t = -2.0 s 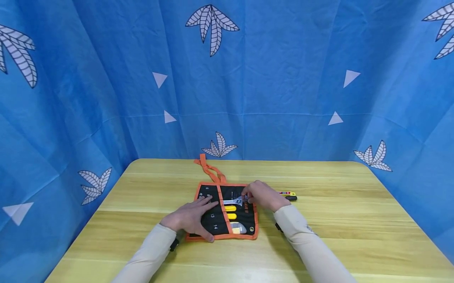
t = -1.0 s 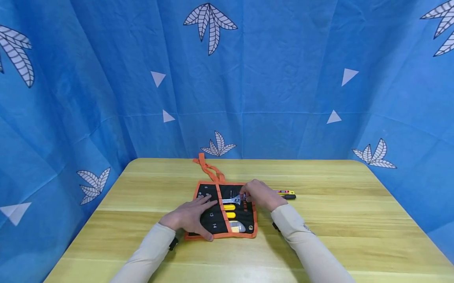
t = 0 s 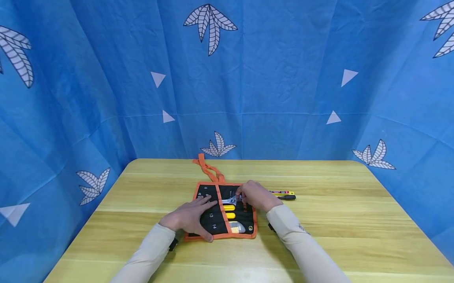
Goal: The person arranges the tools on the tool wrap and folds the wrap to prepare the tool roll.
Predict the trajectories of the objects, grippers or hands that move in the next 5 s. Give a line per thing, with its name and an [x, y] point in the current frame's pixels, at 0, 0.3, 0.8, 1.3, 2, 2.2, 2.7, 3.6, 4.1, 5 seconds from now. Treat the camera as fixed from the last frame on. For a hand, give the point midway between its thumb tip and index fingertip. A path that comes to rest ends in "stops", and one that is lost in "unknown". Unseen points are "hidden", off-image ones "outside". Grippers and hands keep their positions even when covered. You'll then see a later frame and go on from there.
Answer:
black-handled screwdriver: [285, 197] [285, 197] [285, 197] [285, 197] [285, 197] [285, 197] [285, 197] [285, 197] [277, 198] [271, 195]
right hand: [241, 198] [240, 198] [237, 199] [235, 199] [241, 195] [251, 195] [274, 191] [285, 197] [286, 198] [280, 195]

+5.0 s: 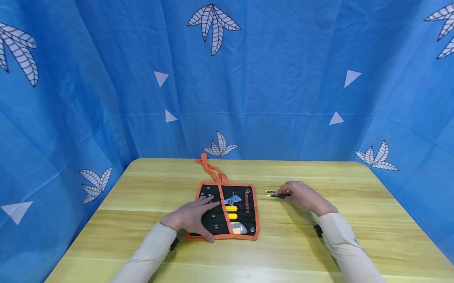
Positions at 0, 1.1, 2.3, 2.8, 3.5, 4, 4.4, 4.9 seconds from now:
black-handled screwdriver: [276, 196] [255, 191] [240, 193] [239, 193] stops
right hand: [282, 196] [262, 191] [247, 191] [245, 191] [245, 192] [244, 193] [243, 192] [240, 192]

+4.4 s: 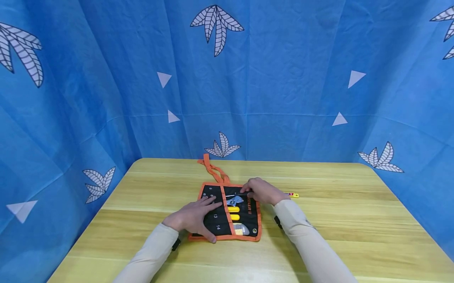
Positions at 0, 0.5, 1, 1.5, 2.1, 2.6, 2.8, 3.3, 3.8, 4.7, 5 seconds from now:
black-handled screwdriver: [240, 194] [239, 194] [239, 194] [239, 194] [239, 194] [239, 194] [238, 194] [238, 194] [235, 194] [231, 194] [230, 194]
right hand: [245, 193] [243, 193] [242, 193] [244, 193] [246, 192] [245, 191] [244, 192] [243, 191] [239, 191] [235, 191] [235, 191]

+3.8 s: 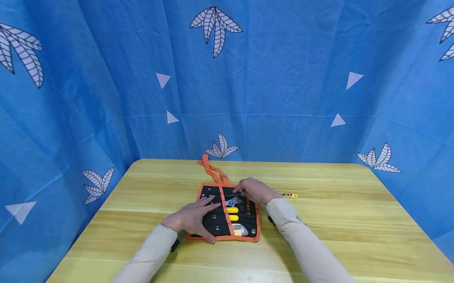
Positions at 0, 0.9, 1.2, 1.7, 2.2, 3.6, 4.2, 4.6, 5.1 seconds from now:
right hand: [238, 192] [234, 192] [234, 192] [232, 192] [232, 192] [228, 195] [239, 194] [254, 195] [271, 191]

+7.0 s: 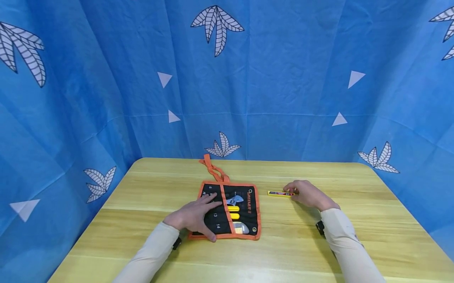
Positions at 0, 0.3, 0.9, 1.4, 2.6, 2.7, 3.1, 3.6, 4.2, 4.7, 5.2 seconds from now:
slim yellow utility knife: [282, 193] [283, 194] [280, 192] [275, 185] [252, 184] [250, 185] [246, 183] [241, 184] [241, 186] [240, 187] [237, 187]
right hand: [287, 194] [287, 196] [286, 193] [280, 189] [255, 187] [253, 187] [247, 186] [244, 185] [244, 186] [243, 188] [238, 188]

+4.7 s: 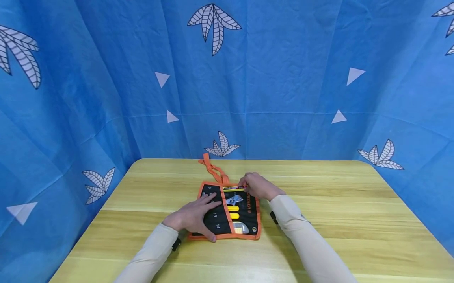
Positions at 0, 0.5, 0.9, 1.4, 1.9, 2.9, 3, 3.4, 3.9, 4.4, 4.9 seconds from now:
right hand: [242, 188] [238, 188] [245, 187] [243, 187] [239, 188] [237, 188] [237, 188] [236, 189] [234, 189] stops

